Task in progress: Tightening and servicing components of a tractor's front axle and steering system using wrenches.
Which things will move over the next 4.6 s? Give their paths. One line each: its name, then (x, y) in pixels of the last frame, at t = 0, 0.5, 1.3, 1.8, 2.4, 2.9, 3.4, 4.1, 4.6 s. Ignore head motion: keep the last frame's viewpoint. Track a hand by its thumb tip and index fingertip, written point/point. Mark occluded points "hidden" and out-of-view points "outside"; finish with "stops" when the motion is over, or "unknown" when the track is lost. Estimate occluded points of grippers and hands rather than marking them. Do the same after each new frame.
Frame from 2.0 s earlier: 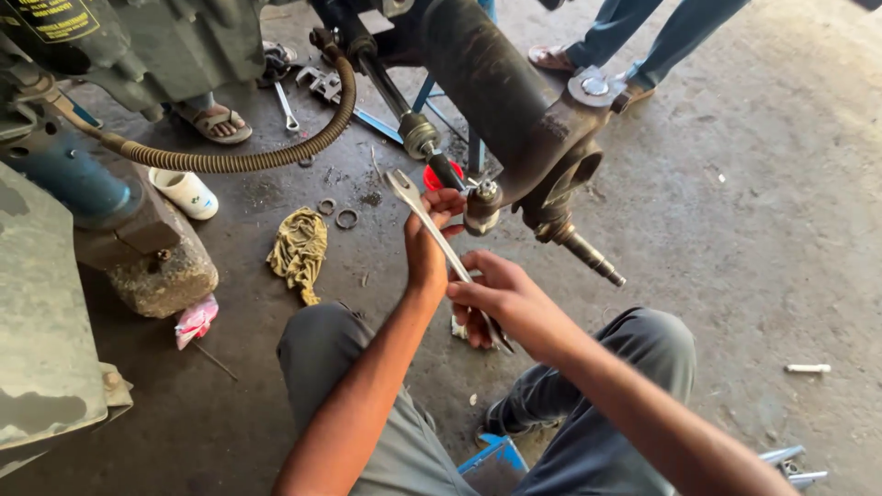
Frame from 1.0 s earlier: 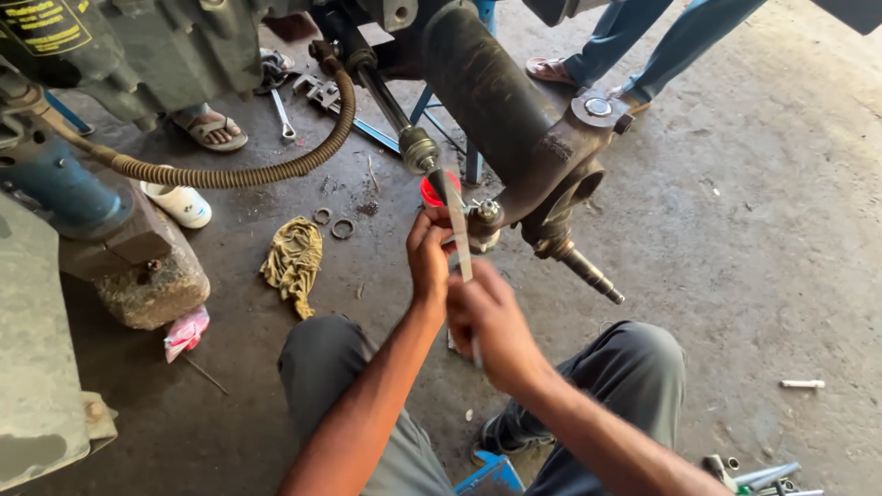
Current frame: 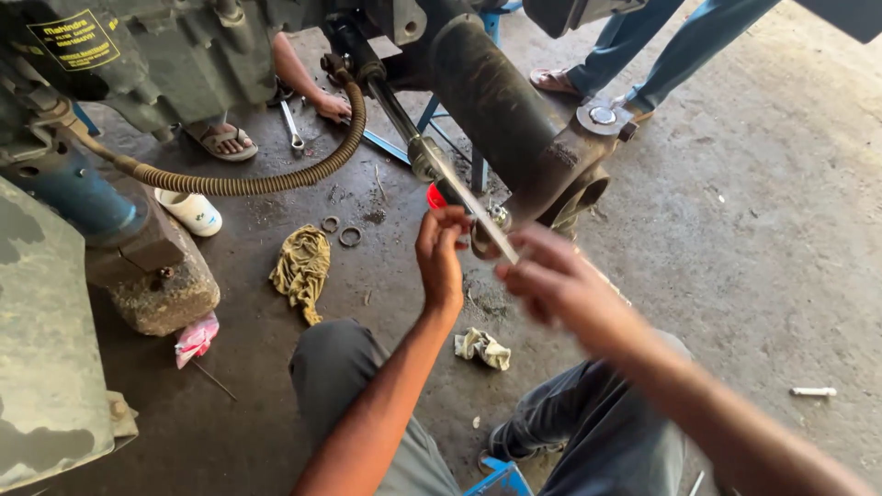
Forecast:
large open-ended steel wrench: (502, 242) (529, 203) (520, 191) (525, 197) (543, 201) (526, 174) (530, 220) (546, 224) (532, 204)
left hand: (455, 227)/(462, 217) (471, 220)/(480, 208) (445, 234)/(448, 217) (472, 222)/(479, 211) (454, 228)/(464, 217) (442, 232)/(443, 209) (463, 222)/(468, 218) stops
right hand: (505, 263)/(499, 257) (537, 229)/(529, 190) (551, 231)/(516, 178) (542, 239)/(542, 203) (566, 241)/(542, 194) (561, 230)/(533, 181) (561, 261)/(542, 212) (600, 276)/(558, 212) (586, 284)/(547, 208)

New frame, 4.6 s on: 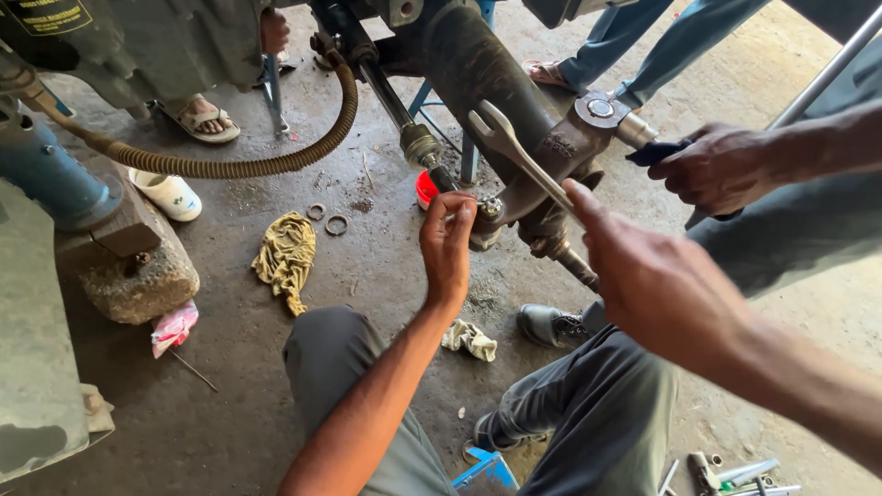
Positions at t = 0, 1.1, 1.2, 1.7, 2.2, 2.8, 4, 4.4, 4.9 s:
large open-ended steel wrench: (551, 187) (541, 215) (549, 236) (558, 188) (557, 167) (553, 203) (544, 252) (547, 250) (564, 224)
right hand: (605, 271)/(568, 192) (592, 287)/(567, 213) (592, 287)/(569, 220) (584, 242)/(564, 184) (577, 238)/(561, 192) (587, 272)/(566, 203) (577, 295)/(566, 231) (575, 298)/(564, 235) (581, 282)/(572, 218)

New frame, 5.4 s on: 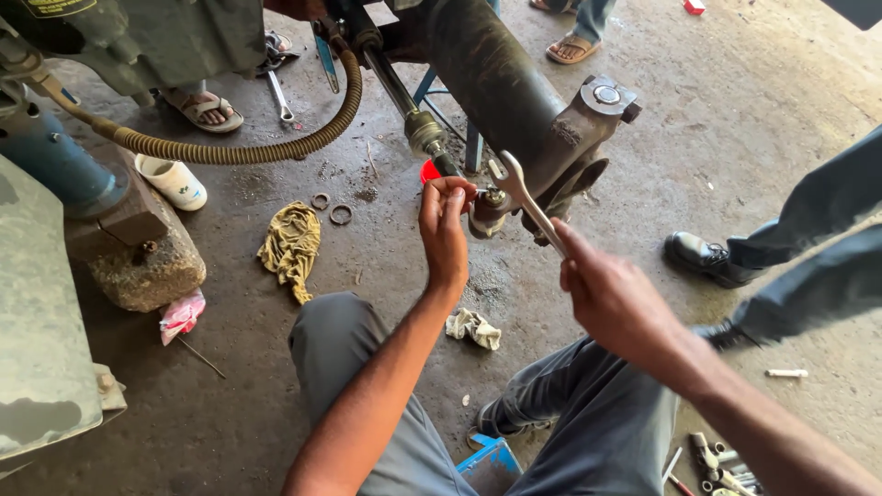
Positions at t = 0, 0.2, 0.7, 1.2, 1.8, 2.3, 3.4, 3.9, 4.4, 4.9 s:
large open-ended steel wrench: (546, 229) (544, 207) (479, 231) (485, 256) (481, 256) (457, 267) (445, 266) (452, 259) (478, 258) (548, 237)
left hand: (456, 190)/(465, 186) (450, 189)/(459, 184) (428, 191)/(433, 182) (429, 191)/(433, 184) (427, 194)/(430, 186) (429, 184)/(438, 183) (429, 196)/(435, 184) (427, 190)/(434, 182) (460, 189)/(465, 181) (486, 195)/(481, 189)
right hand: (577, 267)/(561, 213) (553, 265)/(545, 215) (474, 279)/(470, 282) (479, 265)/(481, 281) (471, 281)/(469, 293) (457, 295)/(457, 300) (440, 281)/(440, 287) (438, 270)/(438, 279) (470, 271)/(467, 274) (548, 258)/(538, 242)

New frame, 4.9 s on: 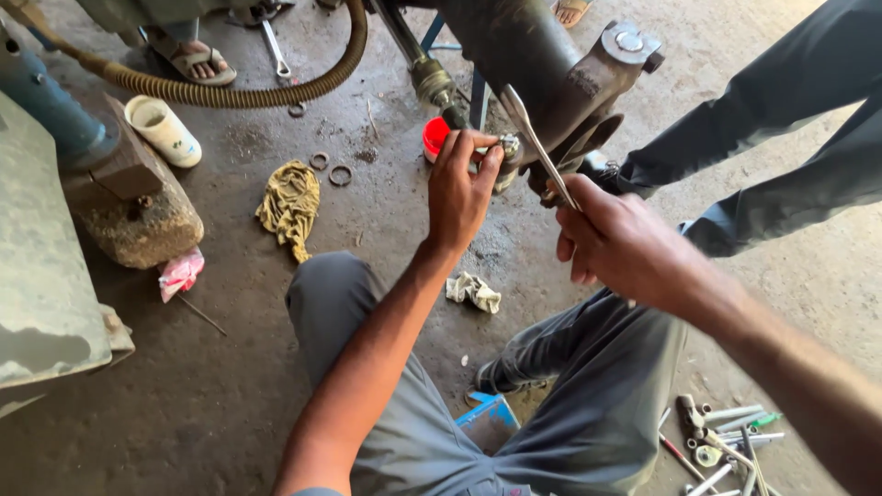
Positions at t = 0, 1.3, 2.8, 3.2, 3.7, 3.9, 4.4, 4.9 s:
large open-ended steel wrench: (562, 190) (535, 154) (717, 467) hidden hidden hidden hidden hidden
small off-white rag: (473, 292) (473, 292) (486, 298) (500, 298) (669, 215) (651, 202) (517, 113) (521, 107)
left hand: (498, 148)/(493, 142) (468, 164)/(474, 138) (484, 319)/(483, 307) (500, 291)/(500, 293) (601, 236)/(618, 204) (546, 168)/(559, 123) (508, 131)/(506, 133) (505, 143)/(507, 141)
right hand: (562, 210)/(551, 196) (580, 208)/(551, 140) (699, 492)/(705, 486) (758, 320)/(745, 311) (580, 209)/(561, 196) (559, 158)/(540, 160) (575, 34)/(559, 27) (539, 42)/(526, 34)

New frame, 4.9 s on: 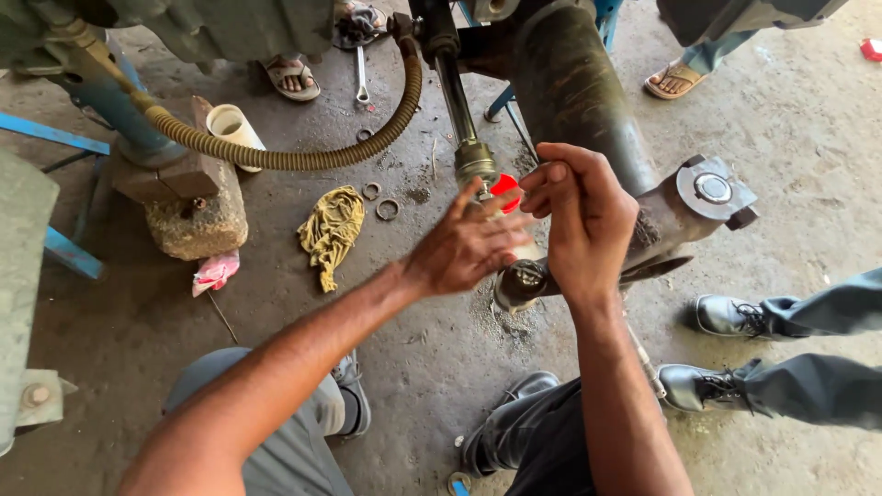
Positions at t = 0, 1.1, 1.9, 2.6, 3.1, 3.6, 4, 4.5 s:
small off-white rag: (513, 245) (457, 251) (476, 248) (488, 289) (486, 320) (485, 320) (472, 281) (480, 294)
left hand: (511, 253)/(519, 245) (525, 211)/(511, 207) (500, 246)/(514, 232) (495, 269)/(503, 268) (524, 256)/(524, 276) (519, 255)/(531, 274) (494, 196)/(505, 217) (481, 225)/(493, 223)
right hand: (558, 166)/(545, 150) (548, 170)/(533, 162) (549, 168)/(533, 156) (543, 169)/(529, 161) (544, 169)/(529, 162) (540, 170)/(525, 164) stops

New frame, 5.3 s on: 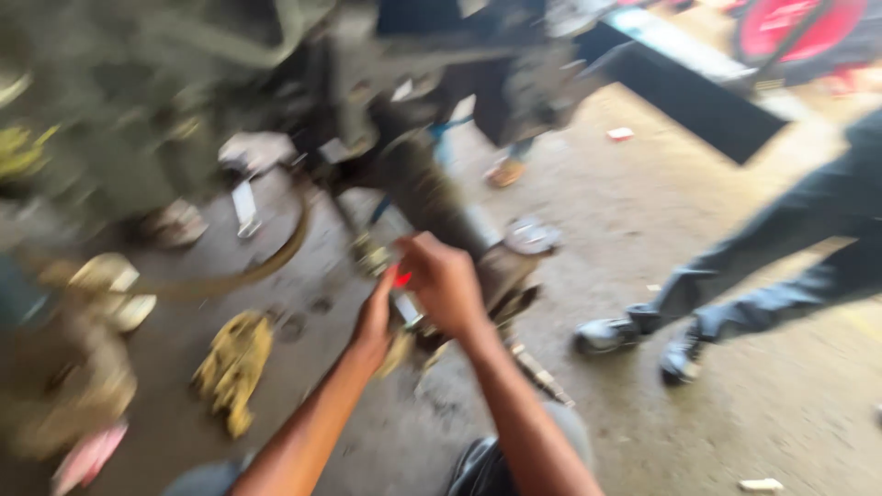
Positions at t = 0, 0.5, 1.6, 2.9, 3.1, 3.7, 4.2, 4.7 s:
small off-white rag: (395, 350) (372, 337) (334, 293) (370, 321) (367, 324) (311, 322) (301, 308) hidden
left hand: (387, 272)/(401, 272) (353, 274)/(367, 279) (312, 272)/(313, 238) (365, 299)/(362, 295) (357, 301)/(362, 299) (300, 299)/(309, 300) (286, 289)/(301, 294) (297, 279)/(309, 281)
right hand: (406, 265)/(398, 244) (388, 260)/(385, 250) (328, 363)/(327, 332) (355, 344)/(361, 320) (358, 346)/(357, 323) (299, 349)/(303, 320) (297, 340)/(303, 302) (299, 335)/(309, 293)

